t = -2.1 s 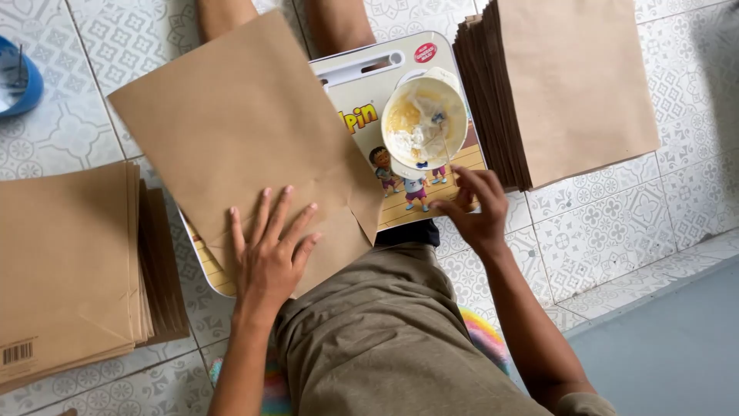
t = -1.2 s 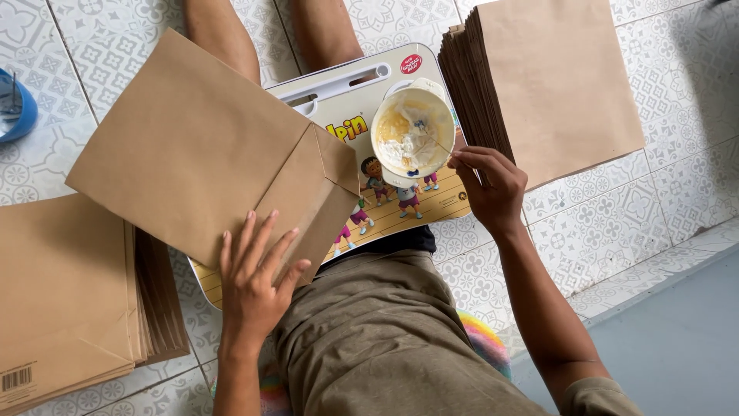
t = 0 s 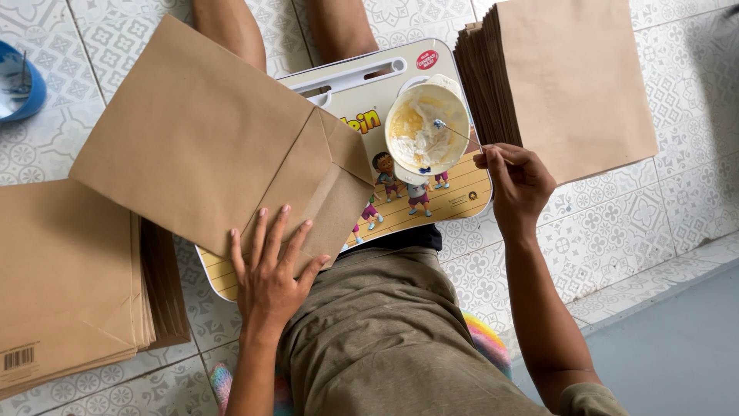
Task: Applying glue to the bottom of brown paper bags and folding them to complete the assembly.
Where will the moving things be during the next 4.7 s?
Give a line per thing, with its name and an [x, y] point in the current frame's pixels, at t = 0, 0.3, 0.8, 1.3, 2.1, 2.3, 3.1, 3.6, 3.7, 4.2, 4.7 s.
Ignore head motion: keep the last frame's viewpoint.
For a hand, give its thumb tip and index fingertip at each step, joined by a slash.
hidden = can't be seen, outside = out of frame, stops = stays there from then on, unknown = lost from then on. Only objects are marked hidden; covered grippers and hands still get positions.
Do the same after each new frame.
brown paper bag: [224, 150] [223, 149] [212, 154] [212, 163] [214, 165] [213, 166] [215, 166] [215, 163] stops
thin glue brush with blue tip: [463, 136] [456, 142] [436, 166] [381, 208] [379, 211] [375, 211] [363, 246] [369, 226] [364, 238] [364, 235] [420, 194]
left hand: [329, 256]/[309, 223] [331, 255]/[310, 222] [337, 251]/[309, 212] [338, 256]/[305, 234] [339, 259]/[306, 242] [340, 259]/[313, 230] [338, 260]/[310, 233] [339, 260]/[305, 243] stops
right hand: [493, 151]/[494, 157] [490, 152]/[490, 160] [483, 174]/[486, 191] [395, 221]/[405, 229] [400, 221]/[394, 207] [387, 221]/[379, 212] [374, 255]/[376, 256] [378, 239]/[376, 234] [369, 249]/[370, 245] [373, 248]/[371, 243] [436, 205]/[431, 199]

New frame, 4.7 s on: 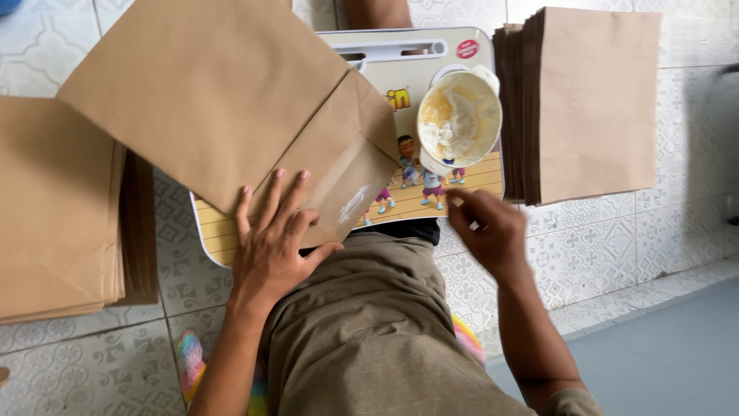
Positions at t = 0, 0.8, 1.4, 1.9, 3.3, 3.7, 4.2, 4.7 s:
brown paper bag: [231, 113] [236, 106] [235, 108] [234, 113] [233, 114] [229, 116] [218, 124] [193, 158]
thin glue brush with blue tip: [434, 187] [472, 141] [488, 138] [388, 202] [397, 194] [376, 219] [387, 209] [359, 225]
left hand: [344, 243]/[314, 221] [345, 246]/[313, 223] [346, 246]/[314, 223] [346, 243]/[315, 219] [346, 243]/[314, 220] [346, 242]/[316, 207] [332, 237]/[320, 194] [358, 234]/[320, 179]
right hand: [450, 201]/[447, 194] [488, 145]/[484, 147] [505, 151]/[498, 146] [407, 207]/[407, 209] [411, 199]/[407, 200] [387, 223]/[384, 222] [405, 215]/[392, 216] [373, 234]/[369, 226]

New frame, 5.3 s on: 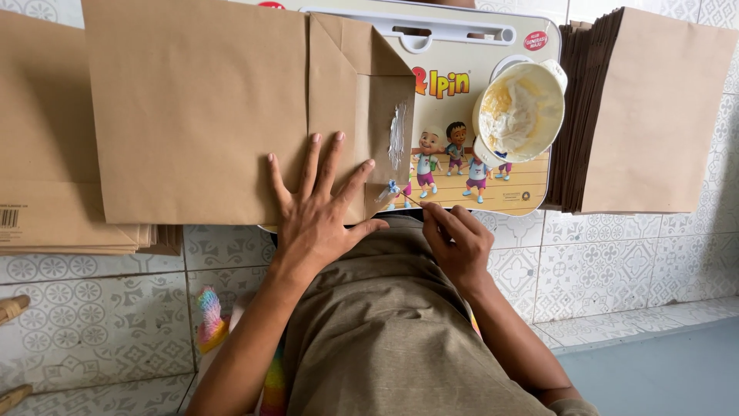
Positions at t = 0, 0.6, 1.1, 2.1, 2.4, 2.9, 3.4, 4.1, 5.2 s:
brown paper bag: [246, 116] [246, 114] [244, 115] [235, 118] [232, 119] [258, 103] stops
thin glue brush with blue tip: [415, 202] [417, 202] [412, 203] [448, 180] [440, 170] [419, 193] stops
left hand: [389, 224]/[371, 161] [386, 224]/[372, 162] [387, 224]/[370, 163] [346, 199]/[321, 197] [359, 171]/[354, 136] [340, 202]/[360, 185] stops
right hand: [429, 208]/[426, 204] [439, 209]/[439, 205] [428, 210]/[424, 209] [461, 192]/[459, 184] [451, 182]/[451, 172] [432, 201]/[433, 193] [428, 202]/[425, 196] stops

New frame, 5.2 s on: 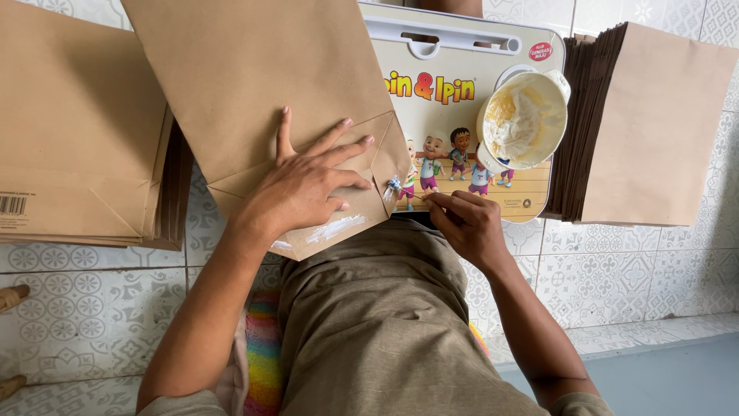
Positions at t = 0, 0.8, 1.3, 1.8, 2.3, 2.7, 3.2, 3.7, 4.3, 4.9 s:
brown paper bag: [266, 104] [253, 121] [254, 123] [255, 125] [255, 126] [255, 126] [253, 127] [253, 127] [250, 125] [249, 118]
thin glue brush with blue tip: [416, 194] [396, 227] [413, 205] [423, 199] [416, 204] [390, 235] [382, 248] [388, 242] [395, 230] [376, 245]
left hand: [341, 205]/[360, 188] [362, 196]/[373, 170] [365, 197]/[376, 171] [367, 196]/[377, 170] [364, 192]/[375, 170] [366, 191]/[377, 169] [365, 191]/[375, 168] [366, 189]/[375, 167] [374, 193]/[375, 158] [372, 185]/[373, 150]
right hand: [430, 203]/[427, 198] [413, 234]/[411, 229] [428, 215]/[427, 208] [436, 210]/[432, 204] [433, 214]/[427, 210] [406, 240]/[402, 237] [398, 250]/[392, 249] [407, 247]/[398, 246] [411, 241]/[409, 235] [396, 250]/[392, 251]

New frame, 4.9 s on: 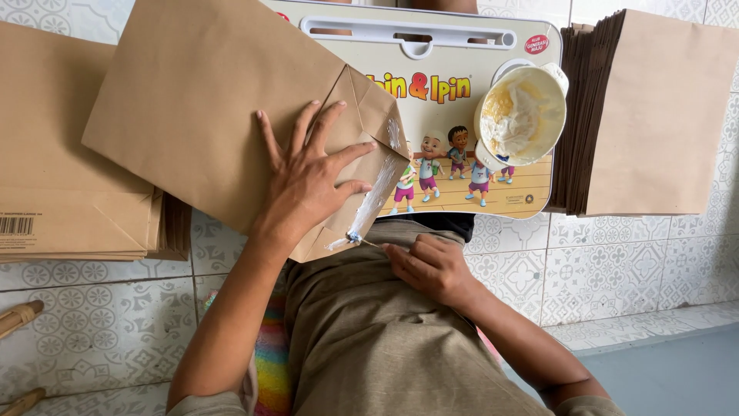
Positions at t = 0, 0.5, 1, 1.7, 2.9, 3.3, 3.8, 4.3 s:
brown paper bag: [242, 122] [243, 117] [245, 119] [244, 116] [240, 120] [239, 111] [238, 108] [233, 121]
thin glue brush with blue tip: [375, 245] [378, 233] [401, 196] [402, 181] [373, 241] [389, 209] [394, 193] [376, 211]
left hand: [370, 185]/[370, 150] [365, 177]/[372, 149] [363, 172]/[374, 150] [362, 172]/[371, 149] [362, 172]/[370, 149] [359, 162]/[368, 138] [372, 265]/[385, 272] [339, 228]/[349, 204]
right hand: [396, 250]/[392, 251] [396, 237]/[391, 238] [420, 203]/[413, 207] [414, 190]/[415, 191] [388, 251]/[395, 257] [404, 216]/[406, 217] [410, 198]/[413, 199] [390, 220]/[391, 226]

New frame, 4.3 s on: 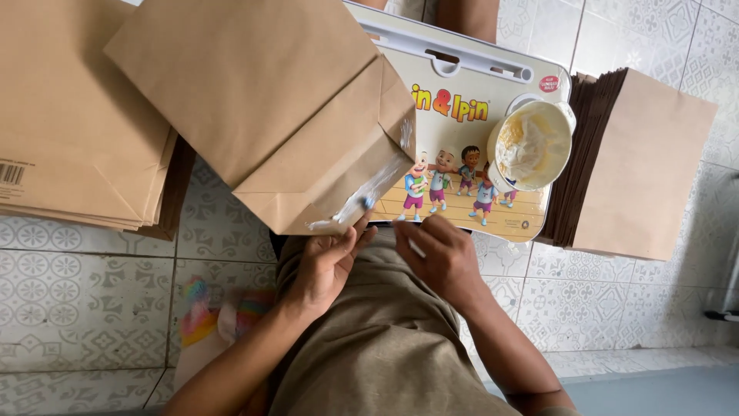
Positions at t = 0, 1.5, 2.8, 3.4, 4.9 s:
brown paper bag: [266, 104] [265, 100] [268, 96] [296, 98] [297, 97]
thin glue brush with blue tip: [389, 216] [392, 204] [369, 210] [365, 228] [392, 221]
left hand: [351, 227]/[361, 205] [313, 214]/[342, 210] [294, 217]/[303, 185] [283, 215]/[300, 193] [270, 213]/[294, 178]
right hand: [402, 226]/[402, 232] [410, 204]/[408, 214] [388, 217]/[388, 221] [375, 238]/[377, 239] [400, 233]/[400, 230]

